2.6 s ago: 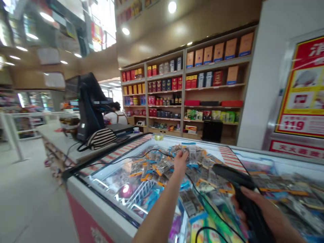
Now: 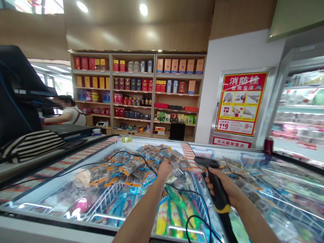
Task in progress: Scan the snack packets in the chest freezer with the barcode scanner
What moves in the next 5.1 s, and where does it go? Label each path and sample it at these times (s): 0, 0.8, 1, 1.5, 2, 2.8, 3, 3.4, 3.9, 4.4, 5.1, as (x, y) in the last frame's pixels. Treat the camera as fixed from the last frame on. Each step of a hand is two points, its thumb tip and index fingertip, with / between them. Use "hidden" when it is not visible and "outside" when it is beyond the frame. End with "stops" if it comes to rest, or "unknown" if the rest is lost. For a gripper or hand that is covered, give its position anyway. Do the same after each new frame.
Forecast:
black and yellow barcode scanner: (216, 184) (198, 190) (203, 190) (257, 188) (263, 191) (236, 187) (232, 190) (232, 195) (212, 192) (216, 192) (212, 194)
orange-edged snack packet: (172, 162) (162, 152) (163, 152) (197, 161) hidden hidden hidden hidden hidden hidden hidden
orange-edged snack packet: hidden hidden hidden hidden hidden hidden hidden (180, 165) (170, 152) stops
left hand: (174, 164)/(170, 163) (160, 155)/(157, 151) (161, 154)/(159, 150) (196, 156)/(194, 155) (193, 164)/(193, 158) unknown
right hand: (208, 170)/(206, 174) (191, 172)/(189, 179) (196, 172)/(194, 178) (246, 175)/(246, 178) (253, 178)/(252, 181) (228, 175)/(229, 180) (223, 176)/(224, 183) (222, 178)/(222, 186) (203, 175)/(201, 182) (206, 176)/(206, 183) (203, 176)/(201, 181)

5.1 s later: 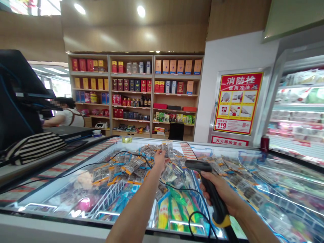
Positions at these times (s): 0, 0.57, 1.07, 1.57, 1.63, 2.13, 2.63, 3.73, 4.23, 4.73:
black and yellow barcode scanner: (210, 188) (210, 188) (210, 188) (214, 188) (217, 186) (267, 187) (275, 191) (236, 185) (200, 181) (198, 190)
orange-edged snack packet: (168, 151) (168, 151) (168, 151) (170, 150) (170, 151) (204, 159) hidden hidden hidden hidden
orange-edged snack packet: hidden hidden hidden hidden hidden hidden hidden (190, 176) (164, 151) (162, 150)
left hand: (165, 149)/(164, 152) (165, 150)/(164, 151) (165, 151)/(164, 152) (168, 150)/(166, 152) (169, 151)/(167, 153) (204, 159)/(202, 156) (196, 162)/(194, 158) (191, 179)/(188, 174) (167, 151)/(167, 151) (161, 148)/(161, 148)
right hand: (201, 172)/(200, 177) (201, 172)/(200, 179) (201, 172)/(201, 179) (205, 172)/(204, 178) (208, 172)/(207, 177) (256, 175)/(258, 180) (265, 180)/(266, 183) (228, 173)/(228, 178) (195, 169)/(193, 175) (190, 175)/(188, 182)

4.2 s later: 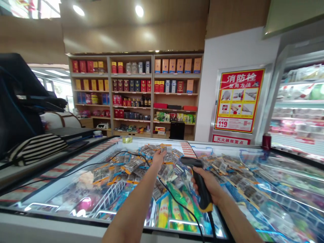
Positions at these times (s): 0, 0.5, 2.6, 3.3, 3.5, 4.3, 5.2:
black and yellow barcode scanner: (199, 180) (196, 189) (263, 185) (208, 185) (201, 189) (197, 188) (264, 185)
orange-edged snack packet: (164, 151) (161, 150) (205, 161) hidden hidden hidden hidden
orange-edged snack packet: hidden hidden hidden hidden (159, 161) (162, 152) (203, 162)
left hand: (167, 151)/(166, 150) (160, 148)/(160, 148) (206, 164)/(207, 159) (164, 171)/(162, 170) (164, 167)/(162, 168) (157, 151)/(157, 152) (199, 160)/(198, 159)
right hand: (193, 168)/(192, 174) (188, 175)/(187, 181) (253, 174)/(254, 177) (200, 172)/(200, 178) (193, 174)/(193, 181) (190, 173)/(189, 180) (255, 175)/(255, 179)

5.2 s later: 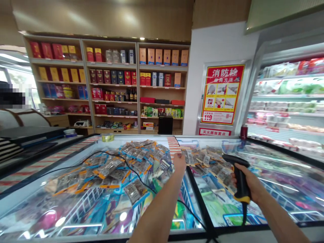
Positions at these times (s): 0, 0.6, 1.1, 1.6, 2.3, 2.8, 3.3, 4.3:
black and yellow barcode scanner: (240, 175) (217, 178) (172, 185) (175, 185) (185, 182) (191, 180) (187, 181) (234, 174)
blue-edged snack packet: (135, 190) (135, 190) (132, 195) (134, 174) (151, 154) (157, 149) (156, 147) hidden
left hand: (183, 155)/(182, 154) (161, 160)/(161, 154) (138, 190)/(127, 186) (135, 170)/(133, 165) (148, 150)/(145, 150) (154, 154)/(153, 153) (153, 152)/(154, 148) unknown
right hand: (233, 166)/(233, 170) (210, 167)/(210, 172) (167, 171)/(166, 177) (169, 172)/(168, 177) (179, 171)/(177, 176) (185, 167)/(182, 172) (181, 165)/(179, 172) (228, 165)/(228, 169)

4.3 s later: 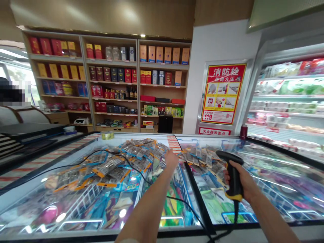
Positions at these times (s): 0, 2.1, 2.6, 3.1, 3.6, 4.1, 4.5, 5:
black and yellow barcode scanner: (233, 173) (236, 173) (244, 179) (190, 173) (176, 185) (173, 186) (178, 185) (197, 176)
orange-edged snack packet: hidden hidden hidden hidden (138, 163) (140, 156) (143, 150) (151, 149)
right hand: (227, 164)/(227, 167) (228, 163)/(230, 167) (235, 168)/(235, 171) (184, 162)/(183, 167) (170, 171)/(169, 179) (167, 171)/(164, 179) (172, 169)/(169, 177) (190, 163)/(189, 169)

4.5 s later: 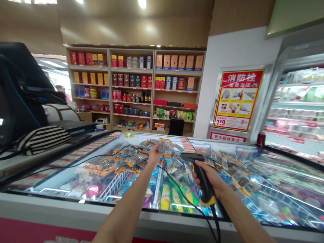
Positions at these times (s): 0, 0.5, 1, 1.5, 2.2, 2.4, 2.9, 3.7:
black and yellow barcode scanner: (201, 175) (216, 170) (268, 181) (249, 178) (200, 175) (197, 174) (204, 173) (271, 186)
orange-edged snack packet: (164, 147) (171, 147) (219, 160) hidden hidden hidden hidden hidden
clear dark snack packet: hidden hidden hidden hidden (166, 147) (166, 147) (166, 146) (216, 160)
left hand: (161, 155)/(160, 144) (169, 155)/(167, 144) (217, 169)/(216, 158) (180, 159)/(181, 153) (162, 151)/(163, 149) (163, 152)/(163, 149) (164, 150)/(163, 148) (215, 165)/(214, 163)
right hand: (195, 162)/(193, 168) (210, 159)/(209, 164) (258, 170)/(259, 173) (242, 168)/(242, 172) (195, 164)/(194, 169) (191, 163)/(190, 168) (198, 162)/(197, 166) (261, 174)/(262, 177)

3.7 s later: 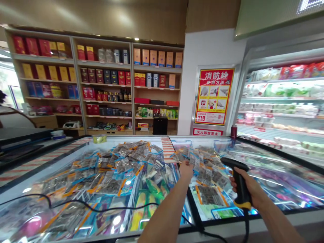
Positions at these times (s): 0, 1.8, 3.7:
black and yellow barcode scanner: (239, 181) (172, 183) (219, 178)
right hand: (231, 170)/(232, 173) (166, 170)/(165, 177) (211, 167)/(212, 172)

